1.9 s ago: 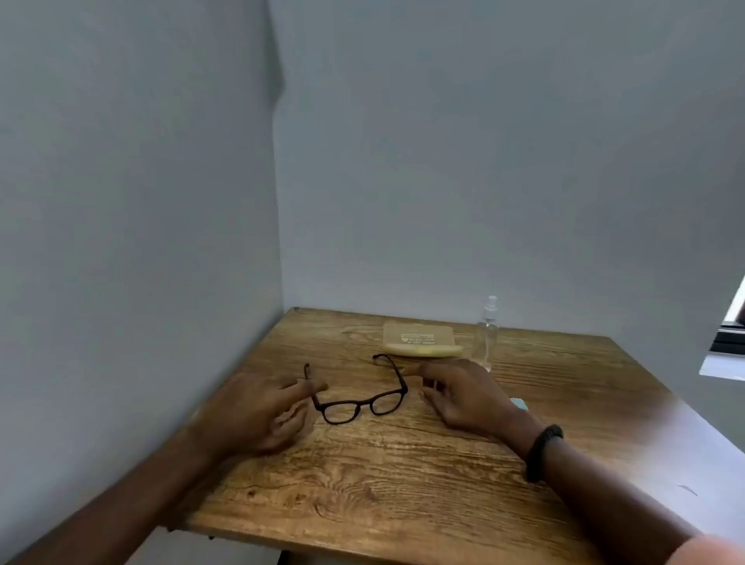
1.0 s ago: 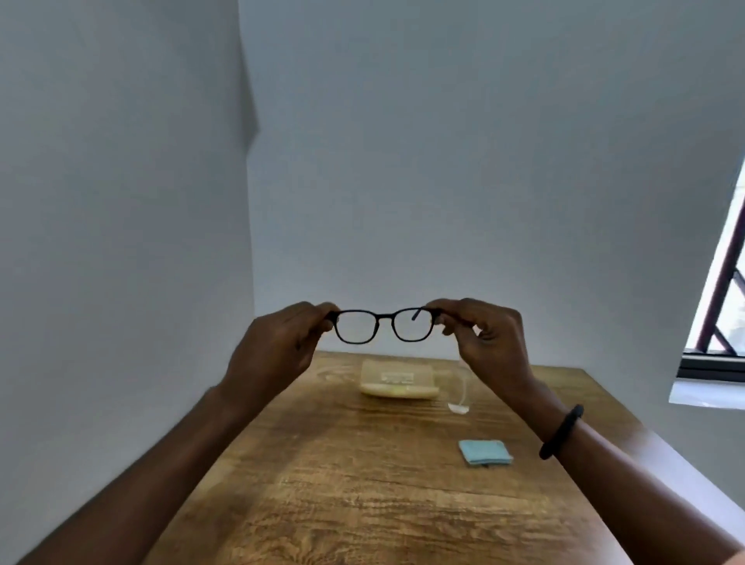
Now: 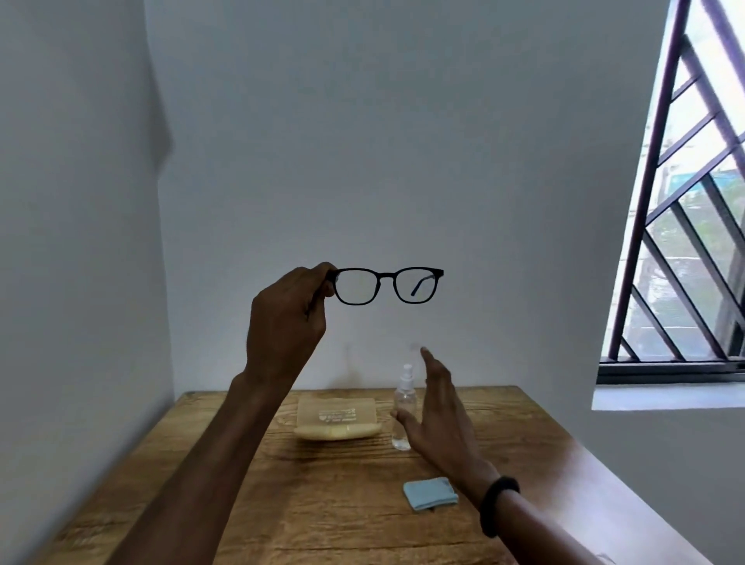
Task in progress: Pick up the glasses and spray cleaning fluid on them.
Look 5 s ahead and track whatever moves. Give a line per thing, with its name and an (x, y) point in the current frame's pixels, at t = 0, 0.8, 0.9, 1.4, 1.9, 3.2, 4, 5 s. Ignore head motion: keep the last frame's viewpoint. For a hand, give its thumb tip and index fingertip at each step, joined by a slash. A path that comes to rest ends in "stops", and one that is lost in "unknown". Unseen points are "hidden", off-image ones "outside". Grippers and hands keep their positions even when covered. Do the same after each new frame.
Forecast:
black-framed glasses: (387, 277) (373, 301) (367, 301) (367, 314) (380, 327) (376, 325) (371, 319) (366, 318)
clear spray bottle: (404, 410) (400, 411) (400, 406) (396, 396) (370, 421) (375, 411) (415, 384) (447, 366)
left hand: (317, 286)/(332, 271) (307, 313)/(323, 294) (302, 315)/(317, 297) (307, 324)/(320, 309) (320, 336)/(331, 319) (317, 336)/(326, 319) (305, 332)/(323, 315) (303, 325)/(318, 314)
right hand: (392, 412)/(424, 348) (387, 419)/(404, 360) (389, 417)/(404, 361) (377, 395)/(390, 339) (346, 408)/(350, 355) (349, 405)/(358, 346) (397, 365)/(414, 318) (434, 347)/(460, 315)

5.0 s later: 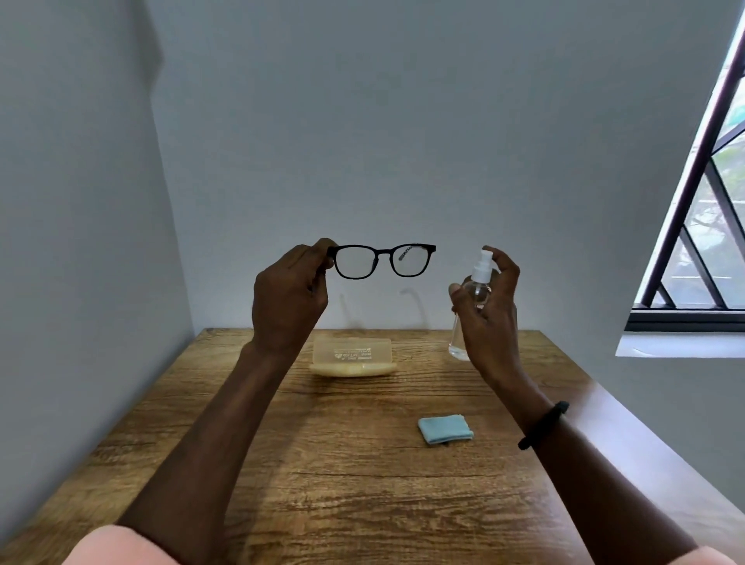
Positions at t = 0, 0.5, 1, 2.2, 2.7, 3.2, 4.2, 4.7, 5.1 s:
black-framed glasses: (383, 253) (392, 268) (363, 255) (417, 253) (416, 246) (379, 220) (372, 224) (377, 227) (373, 222)
clear spray bottle: (470, 305) (454, 302) (425, 286) (454, 287) (444, 319) (402, 352) (364, 322) (367, 330) (431, 339)
left hand: (315, 260)/(331, 248) (332, 271)/(340, 259) (337, 257)/(339, 243) (391, 276)/(397, 261) (353, 251)/(355, 239) (317, 226)/(314, 209) (306, 234)/(305, 214) (310, 239)/(309, 216) (306, 232)/(305, 210)
right hand: (457, 285)/(488, 250) (425, 276)/(436, 277) (408, 259)/(400, 243) (418, 250)/(417, 244) (423, 285)/(433, 265) (370, 327)/(389, 282) (325, 298)/(347, 249) (334, 307)/(351, 254) (400, 310)/(428, 262)

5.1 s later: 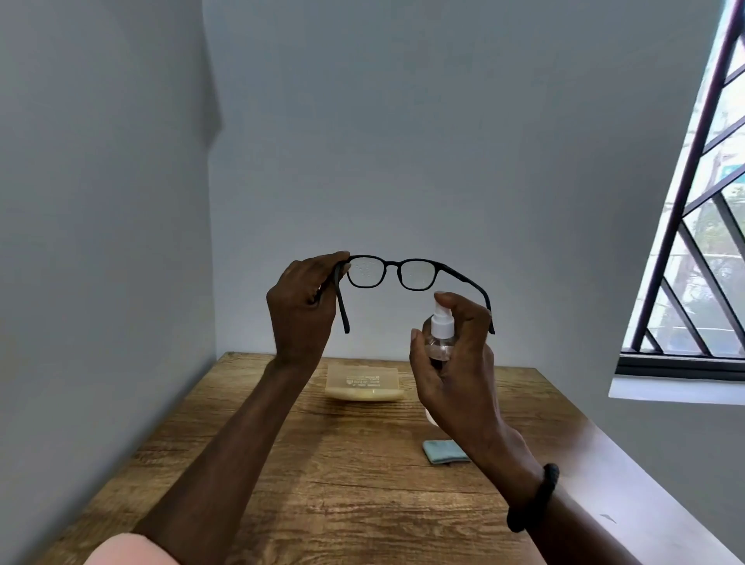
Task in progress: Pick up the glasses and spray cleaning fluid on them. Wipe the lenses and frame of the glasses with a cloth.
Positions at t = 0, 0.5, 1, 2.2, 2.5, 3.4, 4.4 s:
black-framed glasses: (392, 264) (399, 265) (399, 269) (390, 310) (390, 311) (391, 315) (397, 316)
clear spray bottle: (439, 358) (450, 352) (443, 361) (445, 414) stops
light blue cleaning cloth: (447, 451) (447, 451) (447, 451) (447, 451) (436, 458) (459, 452) (449, 431)
left hand: (338, 270)/(339, 253) (346, 270)/(346, 255) (347, 273)/(346, 258) (342, 310)/(343, 298) (341, 313)/(341, 299) (341, 316)/(342, 302) (346, 316)/(347, 302)
right hand: (414, 336)/(438, 297) (418, 329)/(443, 290) (414, 343)/(434, 303) (463, 369)/(472, 360) (422, 430)/(442, 435) (471, 433)/(466, 432) (463, 420)/(456, 418)

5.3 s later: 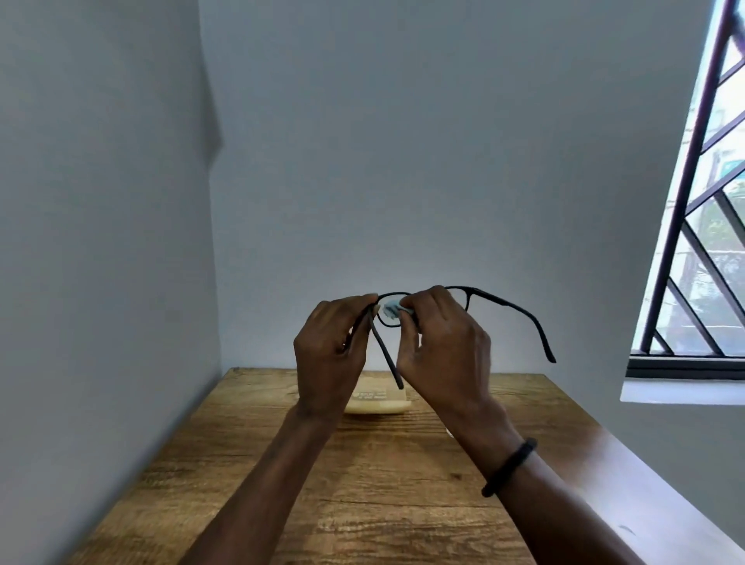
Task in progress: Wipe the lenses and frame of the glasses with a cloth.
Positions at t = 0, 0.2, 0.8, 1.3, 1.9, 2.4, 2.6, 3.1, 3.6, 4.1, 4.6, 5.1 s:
black-framed glasses: (419, 294) (423, 289) (423, 295) (417, 284) (408, 302) (397, 305) (383, 306) (394, 309) (388, 311) (383, 309) (396, 312) (393, 326)
light blue cleaning cloth: (393, 310) (391, 304) (401, 309) (376, 297) (393, 312) (381, 330) (418, 325) (414, 318) (423, 320) (406, 328) (409, 321) (385, 317)
left hand: (367, 315)/(366, 297) (369, 310)/(370, 294) (366, 312)/(367, 294) (358, 305)/(360, 288) (354, 314)/(358, 297) (340, 315)/(340, 299) (325, 314)/(327, 299) (335, 315)/(337, 299) (326, 321)/(329, 305) (322, 315)/(325, 300) (338, 322)/(339, 308) (347, 334)/(346, 318)
right hand: (408, 312)/(406, 308) (402, 305)/(403, 304) (413, 311)/(412, 310) (386, 299)/(383, 292) (405, 309)/(408, 304) (397, 327)/(402, 330) (437, 325)/(443, 333) (414, 316)/(418, 323) (428, 313)/(435, 319) (407, 322)/(410, 327) (412, 309)/(415, 312) (406, 321)/(402, 302)

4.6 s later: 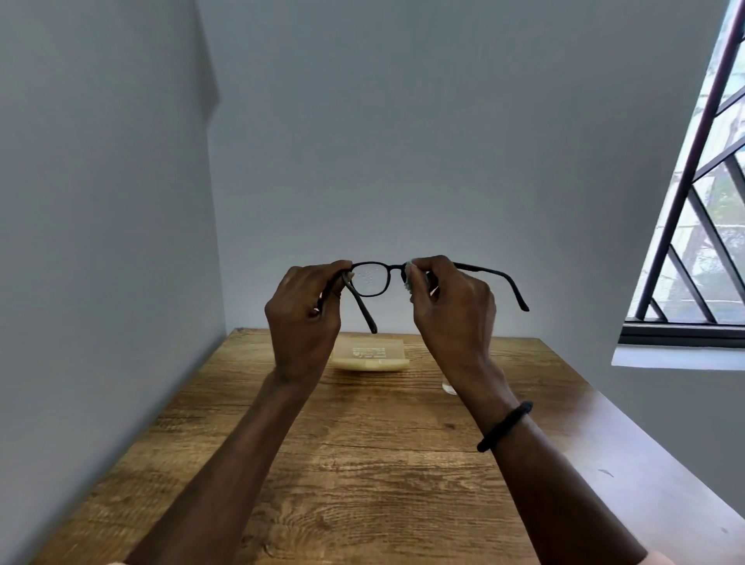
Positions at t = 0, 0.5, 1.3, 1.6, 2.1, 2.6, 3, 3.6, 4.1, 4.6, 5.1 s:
black-framed glasses: (396, 268) (392, 282) (381, 257) (377, 276) (379, 287) (375, 283) (381, 287) (390, 292) (384, 292) (382, 288) (376, 321)
light blue cleaning cloth: (409, 276) (385, 270) (394, 287) (401, 285) (456, 248) (406, 292) (400, 301) (446, 276) (508, 251) (401, 301) (426, 312)
left hand: (339, 277)/(340, 263) (347, 289)/(346, 274) (375, 295)/(368, 286) (378, 305)/(377, 289) (377, 316)/(376, 301) (369, 305)/(372, 290) (378, 310)/(380, 300) (384, 320)/(384, 307) (379, 323)/(381, 310) (378, 316)/(378, 305) (320, 289)/(312, 275)
right hand: (411, 265)/(414, 268) (406, 276)/(402, 257) (388, 287)/(388, 278) (400, 285)/(393, 280) (460, 250)/(450, 241) (410, 303)/(401, 285) (394, 307)/(392, 304) (442, 280)/(433, 271) (508, 255)/(495, 244) (395, 307)/(388, 298) (426, 314)/(412, 314)

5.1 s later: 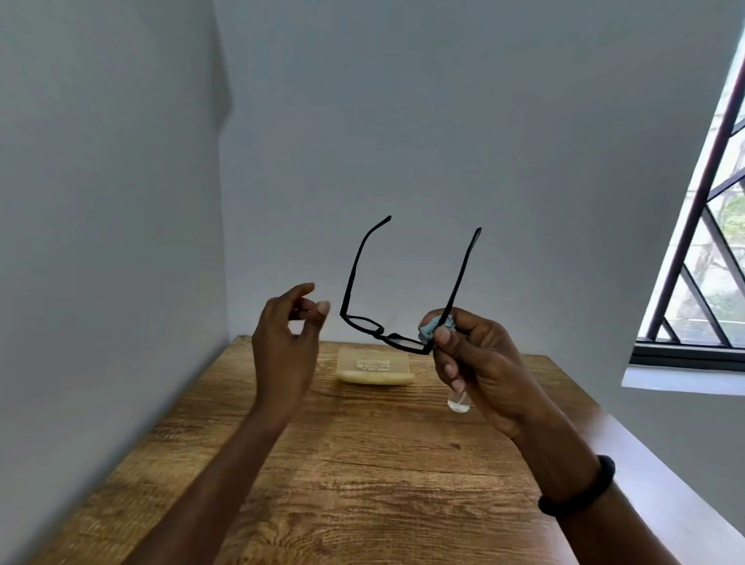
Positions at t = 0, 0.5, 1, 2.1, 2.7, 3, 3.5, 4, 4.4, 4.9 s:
black-framed glasses: (383, 335) (385, 340) (379, 332) (398, 305) (404, 313) (400, 321) (399, 336) (384, 315) (373, 299) (378, 318)
light blue cleaning cloth: (435, 327) (444, 332) (443, 323) (392, 301) (410, 302) (439, 289) (472, 274) (442, 293) (391, 305) (456, 262)
left hand: (326, 300)/(319, 285) (330, 317)/(342, 318) (328, 311)/(330, 306) (378, 313)/(375, 300) (388, 318)/(384, 305) (383, 323)/(381, 312) (384, 327)/(386, 314) (374, 317)/(371, 302) (372, 319)/(365, 310) (371, 325)/(368, 314)
right hand: (435, 330)/(420, 329) (446, 332)/(427, 332) (445, 326)/(431, 324) (396, 320)/(391, 292) (407, 313)/(403, 295) (431, 298)/(429, 285) (468, 278)/(462, 272) (443, 301)/(436, 293) (391, 315)/(385, 306) (457, 261)/(448, 257)

